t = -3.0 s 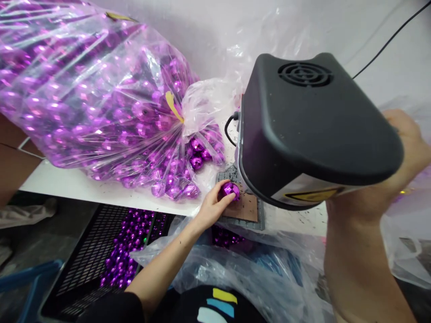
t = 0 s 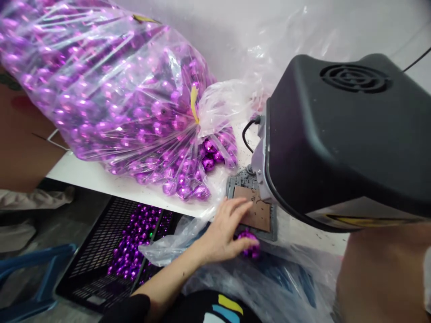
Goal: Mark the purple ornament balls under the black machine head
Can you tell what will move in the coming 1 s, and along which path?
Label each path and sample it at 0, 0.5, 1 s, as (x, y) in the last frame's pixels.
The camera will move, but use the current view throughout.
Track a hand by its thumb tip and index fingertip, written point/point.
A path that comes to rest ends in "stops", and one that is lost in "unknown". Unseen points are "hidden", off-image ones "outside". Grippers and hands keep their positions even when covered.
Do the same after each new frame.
shiny purple ornament ball: (208, 163) (202, 156) (243, 196)
left hand: (252, 234)/(250, 202) (212, 167)/(212, 156) (248, 198)/(244, 189)

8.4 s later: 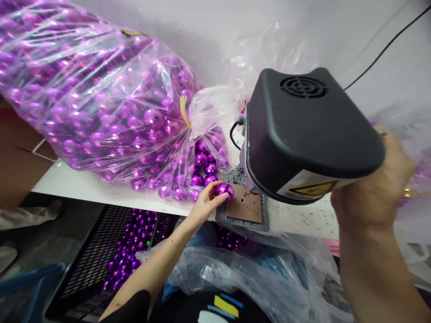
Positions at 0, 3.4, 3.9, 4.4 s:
shiny purple ornament ball: hidden (214, 182) (223, 195) (231, 195)
left hand: (228, 192)/(225, 184) (218, 183)/(212, 174) (217, 189)/(222, 189) (235, 197)/(232, 186)

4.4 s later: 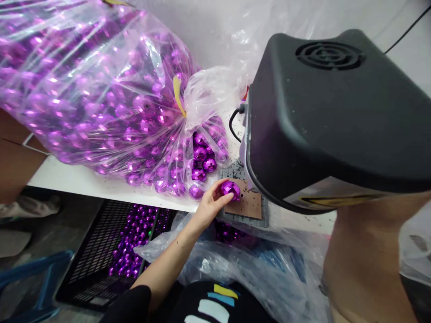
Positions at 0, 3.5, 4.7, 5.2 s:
left hand: (233, 193)/(230, 181) (206, 178)/(211, 166) (140, 197)/(134, 185) (194, 195)/(200, 182)

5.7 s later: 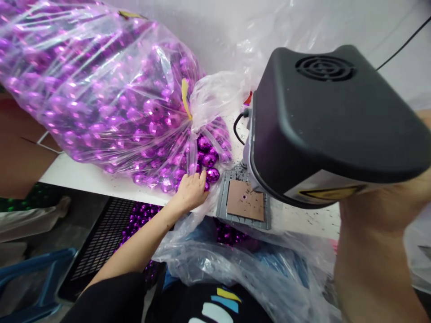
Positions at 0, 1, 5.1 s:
shiny purple ornament ball: (203, 186) (236, 193) hidden
left hand: (207, 189)/(207, 172) (240, 193)/(235, 186) (190, 180)/(191, 175)
right hand: (388, 118)/(355, 131) (398, 112)/(360, 136) unknown

